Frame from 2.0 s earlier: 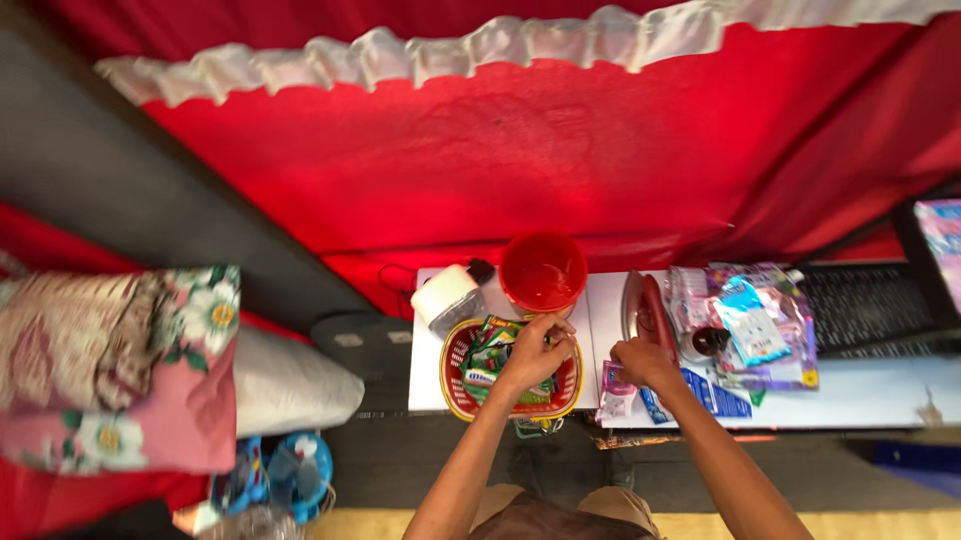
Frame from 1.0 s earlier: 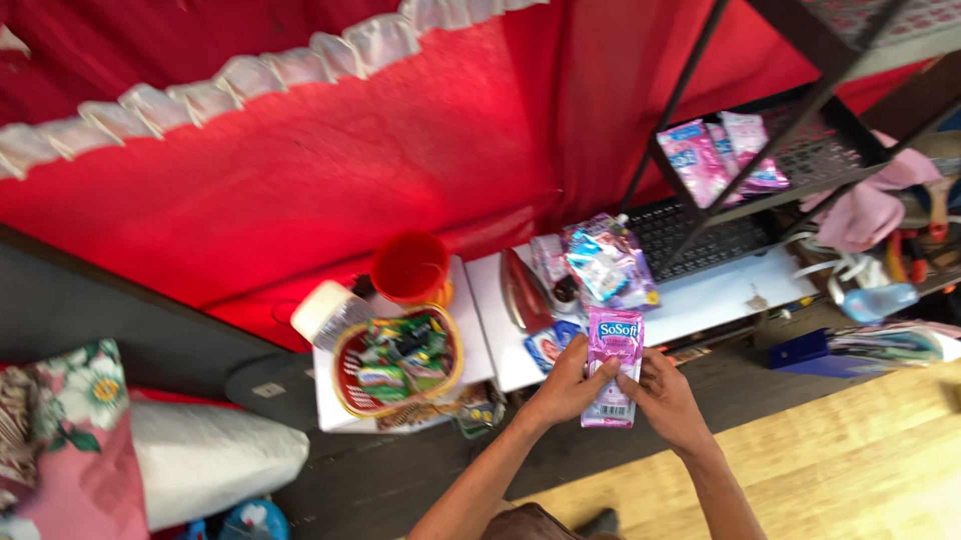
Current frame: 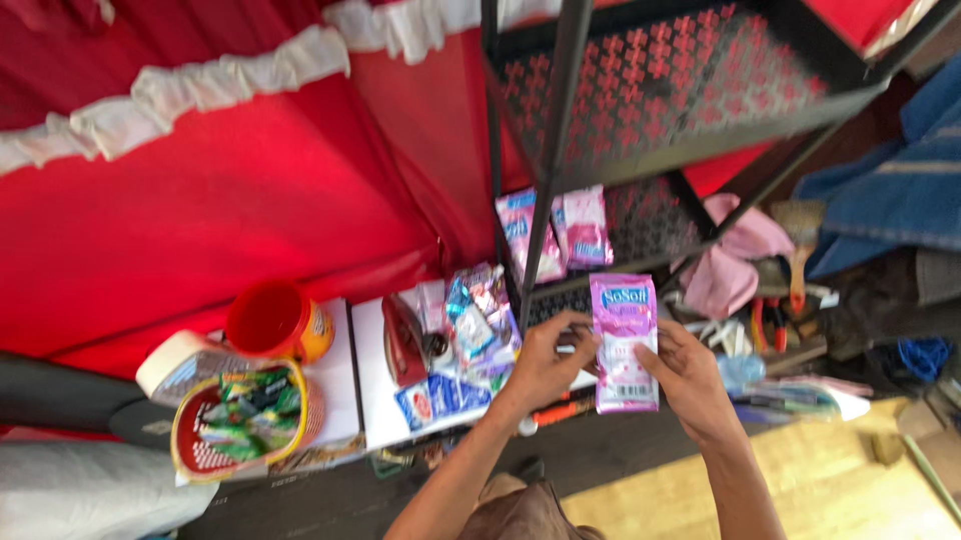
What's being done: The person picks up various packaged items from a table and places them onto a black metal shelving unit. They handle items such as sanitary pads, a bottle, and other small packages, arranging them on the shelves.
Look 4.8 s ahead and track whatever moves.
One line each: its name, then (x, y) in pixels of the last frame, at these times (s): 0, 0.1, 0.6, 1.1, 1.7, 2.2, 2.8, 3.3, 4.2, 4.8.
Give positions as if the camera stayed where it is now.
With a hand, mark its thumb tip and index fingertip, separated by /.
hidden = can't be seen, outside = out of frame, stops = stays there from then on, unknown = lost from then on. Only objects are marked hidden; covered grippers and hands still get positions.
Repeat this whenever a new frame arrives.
pink SoSoft sachet: (625, 342) (646, 319) (680, 229) (616, 234) (621, 231) (603, 209) stops
blue SoSoft sachet: (473, 327) (473, 327) (473, 327) (473, 327) (473, 327) (473, 327) (473, 327) (432, 318) (468, 357) (618, 329)
left hand: (597, 341)/(597, 330) (605, 310)/(605, 297) (615, 221)/(602, 188) (612, 206)/(602, 192) (617, 196)/(599, 182) (635, 252)/(611, 238) (444, 427)/(429, 415) (387, 388)/(375, 374) (432, 377)/(426, 374) (598, 342)/(593, 341)
right hand: (639, 352)/(635, 326) (658, 322)/(655, 300) (697, 210)/(695, 191) (626, 201)/(624, 177) (640, 205)/(643, 172) (663, 211)/(659, 189) (488, 380)/(488, 363) (431, 332)/(438, 300) (466, 342)/(468, 346) (643, 330)/(638, 320)

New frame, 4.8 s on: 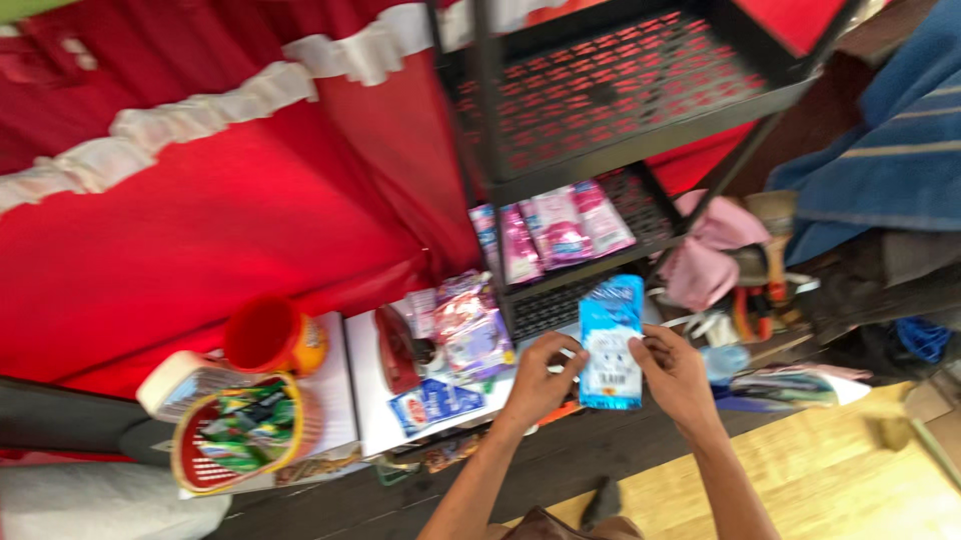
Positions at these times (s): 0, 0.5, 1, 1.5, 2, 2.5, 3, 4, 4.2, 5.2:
blue SoSoft sachet: (611, 342) (647, 226) (663, 230) (614, 207) stops
brown pump bottle with white label: (423, 353) (423, 353) (423, 353) (423, 353) (423, 353) (423, 353) (413, 365) (612, 245) (605, 79) (454, 34)
left hand: (589, 357)/(584, 357) (636, 230)/(628, 232) (640, 222)/(633, 218) (667, 215)/(658, 206) (456, 400)/(446, 390) (330, 440)/(323, 430) (344, 398)/(340, 392) (397, 245)/(383, 212) (396, 94)/(395, 66) (422, 71)/(410, 60)
right hand: (633, 343)/(629, 333) (716, 278)/(702, 274) (725, 257)/(712, 262) (705, 265)/(695, 252) (537, 386)/(536, 369) (408, 385)/(410, 339) (395, 386)/(395, 352) (585, 291)/(638, 202) (589, 103)/(620, 28) (457, 53)/outside

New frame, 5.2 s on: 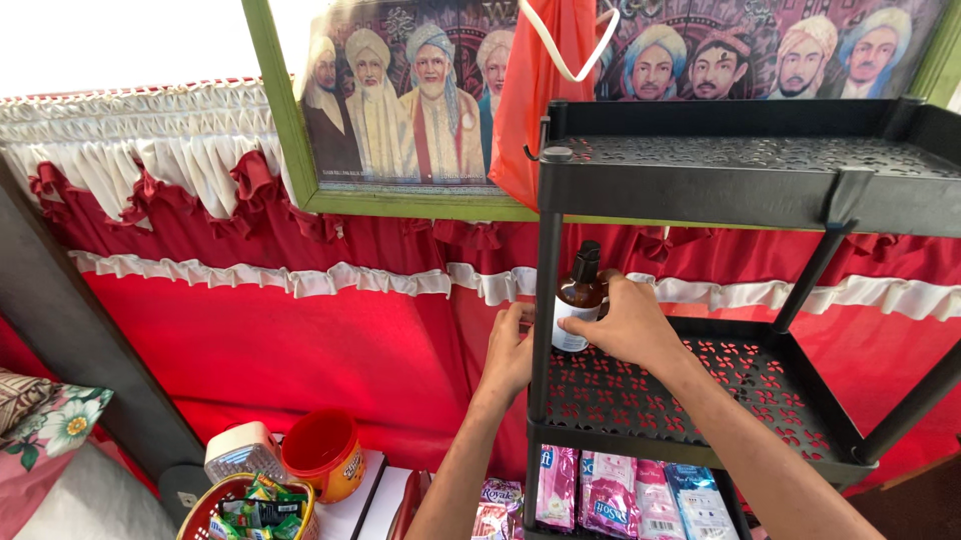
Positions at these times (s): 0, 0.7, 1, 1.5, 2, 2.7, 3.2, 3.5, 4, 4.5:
pink Gentle Gen pouch: (493, 521) (493, 521) (493, 521) (493, 521) (493, 521) outside (463, 529) (459, 504) (464, 507) (450, 506)
left hand: (543, 323)/(539, 313) (527, 347)/(521, 330) (434, 445)/(431, 429) outside outside outside (404, 525)/(405, 520) (413, 509)/(415, 503) (396, 515)/(398, 512) (428, 503)/(441, 486)
right hand: (567, 324)/(590, 294) (594, 338)/(633, 292) outside outside outside outside outside (457, 533)/(500, 518) (461, 514)/(474, 519) (443, 492)/(450, 487)

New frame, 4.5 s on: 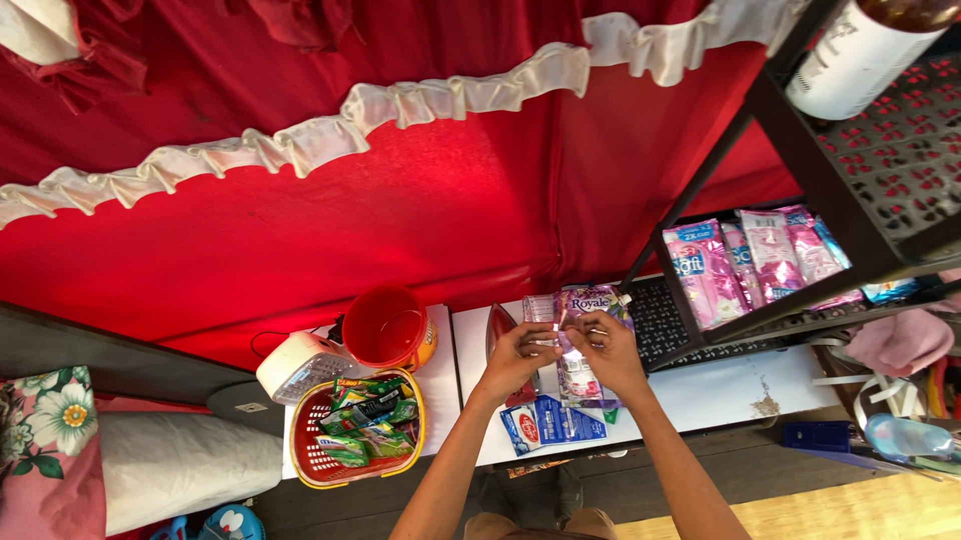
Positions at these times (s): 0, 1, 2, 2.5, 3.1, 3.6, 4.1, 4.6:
pink Gentle Gen pouch: (568, 339) (550, 382) outside (874, 113) (951, 128) outside (945, 95) (941, 99)
left hand: (562, 353)/(553, 326) (548, 379)/(544, 362) (898, 360)/(895, 333) (897, 206)/(897, 176) (959, 145)/(922, 125) outside (914, 180)/(913, 155) (869, 228)/(858, 213)
right hand: (569, 334)/(574, 326) (552, 395)/(553, 372) outside (930, 84)/(887, 56) outside/(954, 43) outside outside outside/(939, 85)

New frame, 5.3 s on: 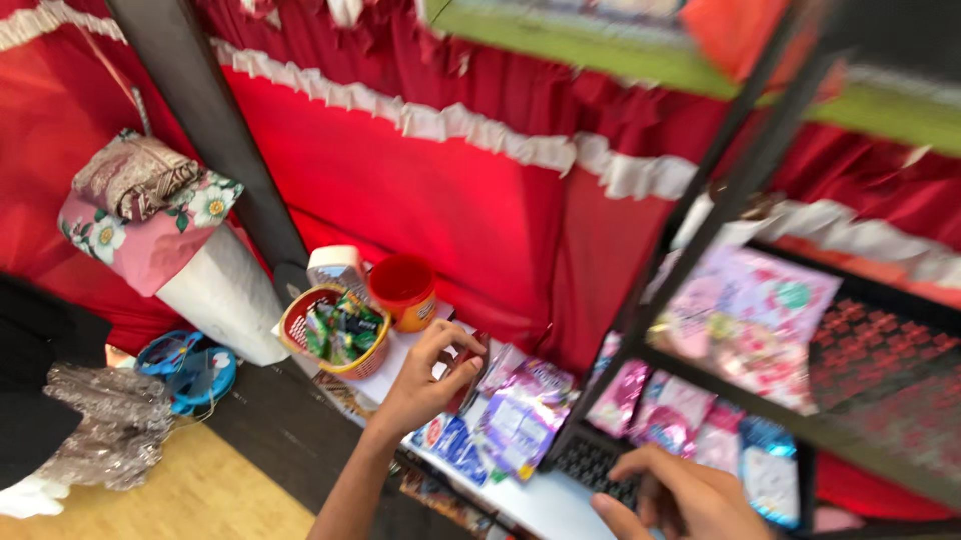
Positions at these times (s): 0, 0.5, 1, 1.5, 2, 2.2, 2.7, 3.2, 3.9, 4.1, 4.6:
purple Royale spouted pouch: (524, 420) (524, 420) (532, 426) (523, 415) (484, 377) (474, 374) (514, 446) (752, 517) outside outside (944, 271)
left hand: (477, 365)/(479, 355) (452, 406)/(456, 397) (466, 386)/(470, 379) (466, 374)/(469, 371) (465, 341)/(482, 330) (452, 335)/(475, 315) (476, 398)/(500, 366) (611, 481)/(643, 389) (891, 333)/(899, 191) (906, 300)/(925, 177) (860, 289)/(892, 174)
right hand: (596, 494)/(618, 469) (503, 447)/(523, 435) (534, 422)/(576, 402) (536, 400)/(550, 395) (497, 372)/(523, 359) (489, 375)/(521, 362) (543, 486)/(596, 480) outside outside outside (952, 279)/outside

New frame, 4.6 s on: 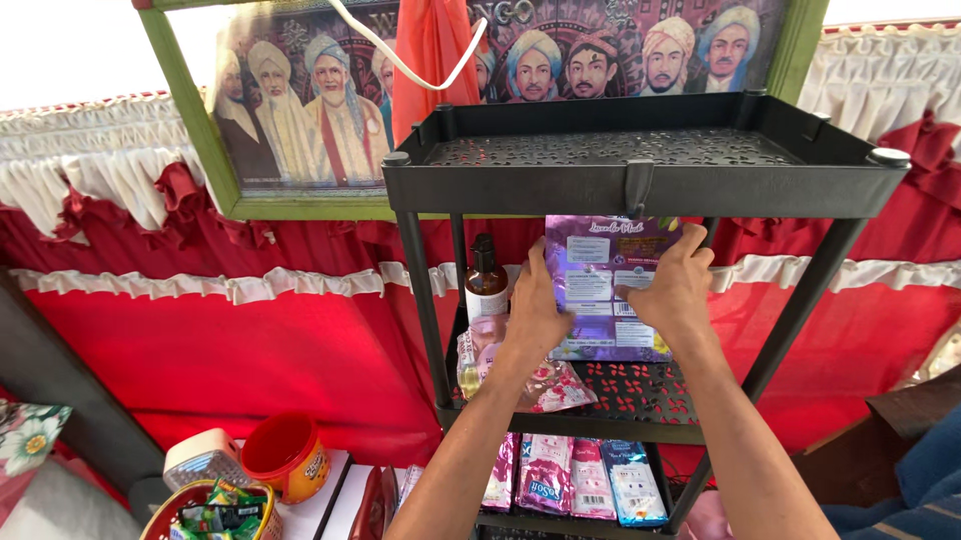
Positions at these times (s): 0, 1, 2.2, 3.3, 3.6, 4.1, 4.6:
purple Royale spouted pouch: (610, 282) (605, 276) (530, 300) stops
pink Gentle Gen pouch: hidden hidden (389, 494) (430, 482) (399, 464) (322, 502) outside
left hand: (572, 311)/(543, 236) (578, 344)/(568, 310) outside (307, 521)/(313, 509) (298, 497)/(305, 489) (294, 498)/(316, 482) outside
right hand: (618, 285)/(687, 230) (605, 337)/(616, 295) outside (437, 481)/(449, 480) (415, 469)/(422, 467) (351, 507)/(373, 500) outside

